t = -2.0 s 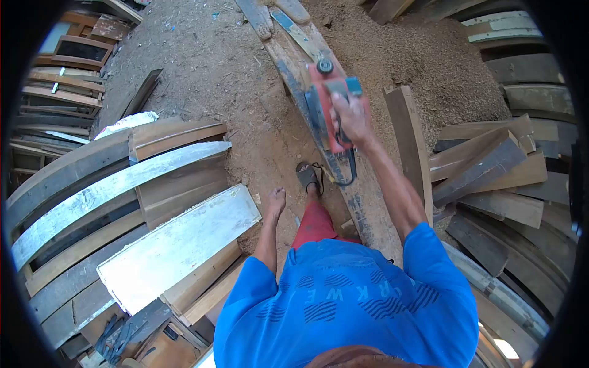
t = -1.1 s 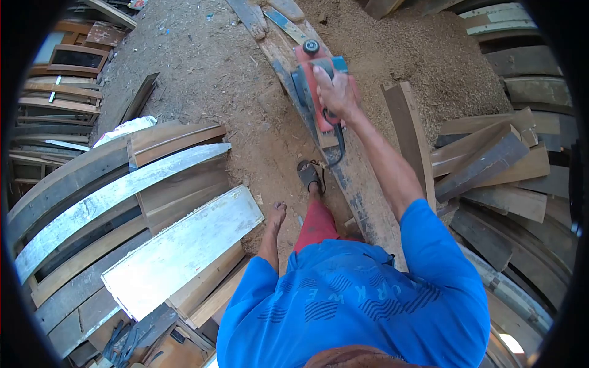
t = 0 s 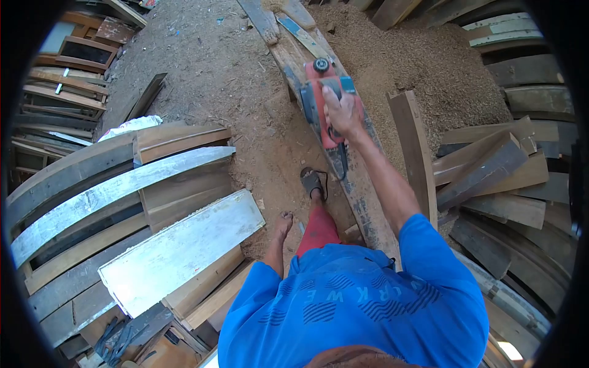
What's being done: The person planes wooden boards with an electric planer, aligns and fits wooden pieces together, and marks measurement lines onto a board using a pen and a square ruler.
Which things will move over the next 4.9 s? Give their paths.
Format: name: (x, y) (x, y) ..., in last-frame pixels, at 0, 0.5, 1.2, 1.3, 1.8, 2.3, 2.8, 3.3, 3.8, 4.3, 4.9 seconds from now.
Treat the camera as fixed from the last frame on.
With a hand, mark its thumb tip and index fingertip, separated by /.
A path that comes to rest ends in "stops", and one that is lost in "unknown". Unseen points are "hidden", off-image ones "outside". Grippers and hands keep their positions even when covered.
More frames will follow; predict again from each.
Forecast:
red and teal electric planer: (330, 101) (352, 112) (379, 183) (380, 183) (379, 184) (379, 183) (379, 183) (379, 182) (380, 188) (386, 195) (386, 195)
short flat wooden board: (333, 112) (333, 112) (347, 149) (353, 169) (345, 168) (344, 199) (362, 254) (380, 312) (366, 346) outside outside
left hand: (291, 213)/(291, 213) (282, 195)/(274, 191) (333, 141)/(323, 130) (318, 139)/(326, 144) (314, 137)/(326, 144) (320, 141)/(302, 115) (287, 146)/(313, 128) (305, 161)/(345, 151) (318, 183)/(360, 170) (353, 260)/(383, 233) (340, 213)/(342, 179)
right hand: (326, 88)/(326, 105) (358, 107)/(354, 121) (384, 202)/(382, 196) (383, 202)/(381, 197) (381, 201)/(380, 204) (382, 202)/(382, 204) (385, 200)/(384, 208) (389, 199)/(385, 205) (387, 212)/(393, 196) (363, 239)/(346, 231) (400, 239)/(405, 227)

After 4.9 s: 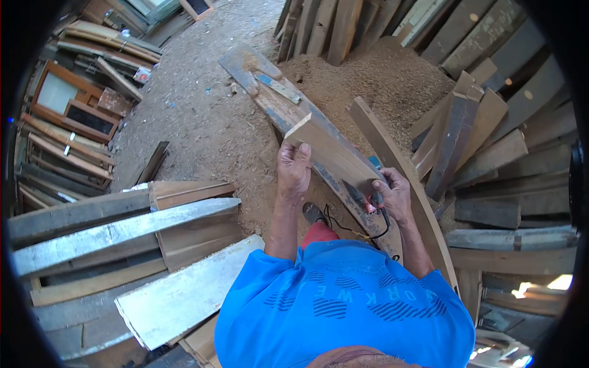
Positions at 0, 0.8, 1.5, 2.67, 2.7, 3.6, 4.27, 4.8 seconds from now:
short flat wooden board: (333, 155) (440, 263) (445, 311) (458, 290) (458, 290) (461, 300) stops
left hand: (307, 147)/(304, 132) (437, 246)/(439, 231) (439, 297)/(445, 287) (447, 276)/(454, 272) (447, 276)/(454, 273) (452, 289)/(459, 284) stops
right hand: (373, 182)/(377, 176) (445, 265)/(434, 260) (442, 316)/(451, 307) (460, 304)/(464, 298) (460, 304)/(465, 297) (464, 312)/(467, 306) stops

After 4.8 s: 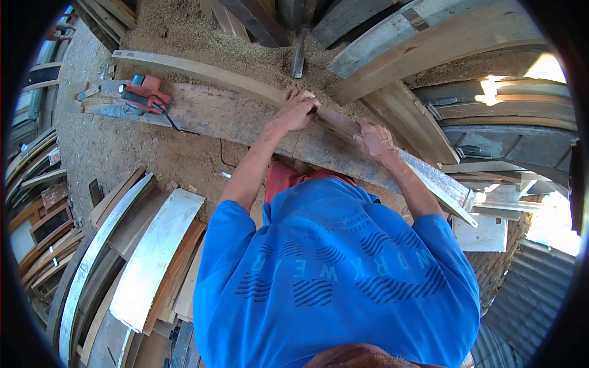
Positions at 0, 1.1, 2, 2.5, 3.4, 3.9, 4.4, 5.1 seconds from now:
short flat wooden board: (339, 122) (373, 127) (327, 135) (315, 129) (292, 118) (305, 138) (342, 117) (325, 108)
left hand: (310, 118)/(316, 106) (330, 118)/(326, 99) (307, 111)/(298, 84) (288, 105)/(277, 86) (275, 120)/(282, 103) (298, 125)/(311, 123) (314, 122)/(314, 116) (321, 113)/(318, 107)
right hand: (357, 138)/(363, 127) (376, 125)/(369, 125) (330, 117)/(313, 131) (310, 123)/(296, 133) (318, 107)/(306, 104) (336, 127)/(318, 108) (350, 129)/(352, 120) (348, 130)/(350, 116)

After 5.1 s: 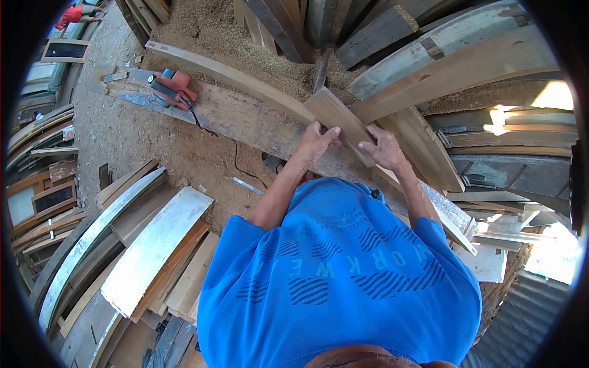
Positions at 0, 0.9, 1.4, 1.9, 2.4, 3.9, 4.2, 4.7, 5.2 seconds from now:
short flat wooden board: (342, 124) (328, 119) (324, 120) (326, 121) (327, 122) (244, 121) (165, 148) (145, 140) (127, 131)
left hand: (338, 128)/(336, 123) (303, 124)/(293, 106) (293, 123)/(286, 106) (293, 125)/(288, 110) (294, 125)/(288, 108) (209, 144)/(207, 135) (141, 158)/(129, 150) (151, 152)/(150, 143) (136, 146)/(131, 144)
right hand: (362, 147)/(364, 134) (349, 137)/(352, 126) (348, 141)/(351, 130) (349, 141)/(353, 130) (352, 144)/(353, 132) (294, 113)/(276, 95) (202, 143)/(206, 126) (167, 154)/(168, 144) (179, 104)/(182, 98)

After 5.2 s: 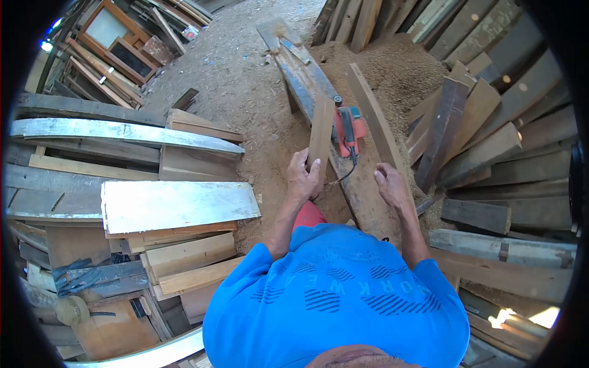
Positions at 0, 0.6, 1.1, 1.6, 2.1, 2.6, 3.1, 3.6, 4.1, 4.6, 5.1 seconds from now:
red and teal electric planer: (347, 127) (347, 127) (347, 127) (347, 127) (347, 127) (347, 127) (347, 127) (345, 124) (321, 102) (307, 91) (298, 71)
short flat wooden board: (320, 138) (265, 75) (261, 81) (269, 80) (268, 78) (269, 77) (289, 63) (295, 60) (297, 66) (290, 57) (290, 57)
thin wooden strip with one blue-painted side: (295, 52) (295, 52) (291, 50) (293, 52) (286, 49) (282, 45) stops
left hand: (317, 159)/(311, 150) (278, 109)/(281, 107) (270, 110)/(274, 111) (277, 108)/(280, 109) (276, 107)/(279, 108) (278, 105)/(281, 106) (304, 94)/(290, 91) (317, 94)/(300, 80) (298, 78)/(280, 76) (277, 142)/(272, 145) (279, 169)/(275, 171)
right hand: (378, 173)/(379, 167) (301, 69)/(307, 63) (299, 68)/(304, 63) (303, 69)/(309, 67) (294, 72)/(302, 61) (290, 66)/(297, 58) (343, 90)/(349, 89) (335, 115)/(340, 116) (314, 85)/(318, 98) (298, 75)/(303, 82) (292, 52)/(293, 62)

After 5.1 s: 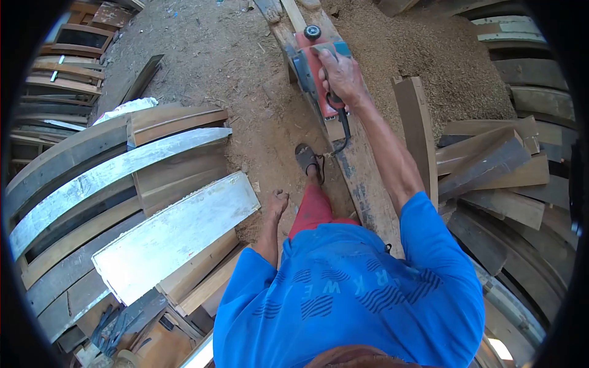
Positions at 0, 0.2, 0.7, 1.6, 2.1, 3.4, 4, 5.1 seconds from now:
red and teal electric planer: (322, 72) (336, 99) (337, 131) (349, 146) (324, 71) (383, 171) (383, 172) (345, 121)
short flat wooden board: (320, 71) (320, 71) (320, 71) (320, 71) (320, 71) (333, 95) (326, 104) (318, 74)
left hand: (287, 194)/(281, 191) (283, 199)/(277, 197) (294, 198)/(288, 196) (292, 199)/(286, 197) (289, 194)/(282, 192) (327, 123)/(326, 104) (340, 130)/(305, 102) (293, 100)/(287, 95)
right hand: (322, 53)/(318, 67) (334, 95)/(333, 109) (336, 135)/(339, 135) (351, 156)/(352, 161) (317, 53)/(322, 65) (391, 183)/(388, 184) (390, 183)/(389, 190) (348, 121)/(348, 126)

